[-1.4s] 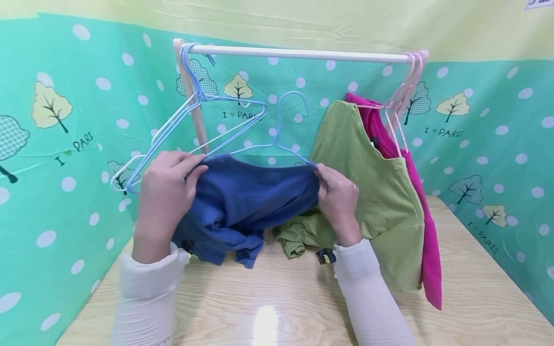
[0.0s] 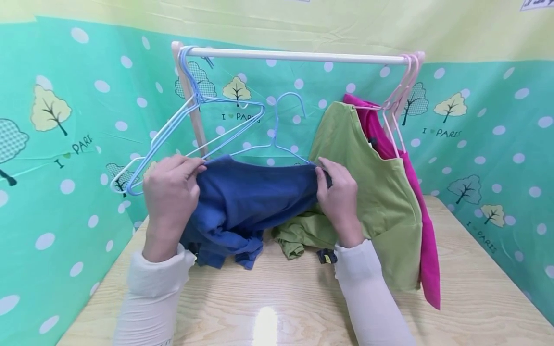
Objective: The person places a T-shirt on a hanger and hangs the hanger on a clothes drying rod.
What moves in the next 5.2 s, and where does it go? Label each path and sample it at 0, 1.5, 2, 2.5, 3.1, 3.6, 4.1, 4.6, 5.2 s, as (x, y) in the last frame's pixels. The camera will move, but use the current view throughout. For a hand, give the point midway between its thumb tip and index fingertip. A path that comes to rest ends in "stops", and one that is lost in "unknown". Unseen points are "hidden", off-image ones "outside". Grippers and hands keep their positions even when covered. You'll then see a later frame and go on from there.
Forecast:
dark blue T-shirt: (246, 202) (245, 204) (246, 204) (254, 204) (272, 200) (281, 196) (307, 191) (330, 186) (338, 193)
light blue wire hanger: (274, 142) (270, 137) (274, 128) (288, 110) (309, 96) (327, 90) (343, 87) (370, 86) (381, 98)
left hand: (196, 160) (212, 176) (224, 178) (213, 173) (208, 179) (206, 173) (208, 175) stops
right hand: (316, 162) (255, 140) (262, 131) (278, 115) (298, 102) (316, 98) (334, 99) (367, 99) (379, 114)

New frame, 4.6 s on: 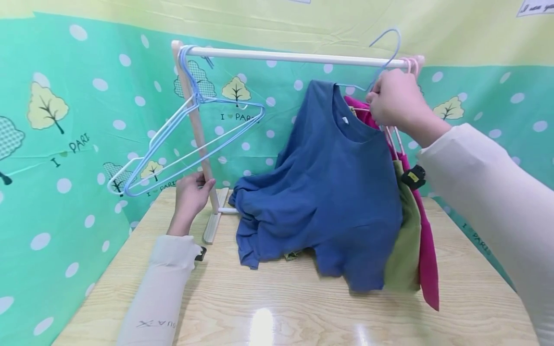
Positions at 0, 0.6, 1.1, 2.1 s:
dark blue T-shirt: (329, 187) (337, 194) (338, 200) (336, 204)
light blue wire hanger: (370, 88) (381, 100) (385, 104) (386, 102)
right hand: (367, 101) (379, 116) (381, 122) (362, 131)

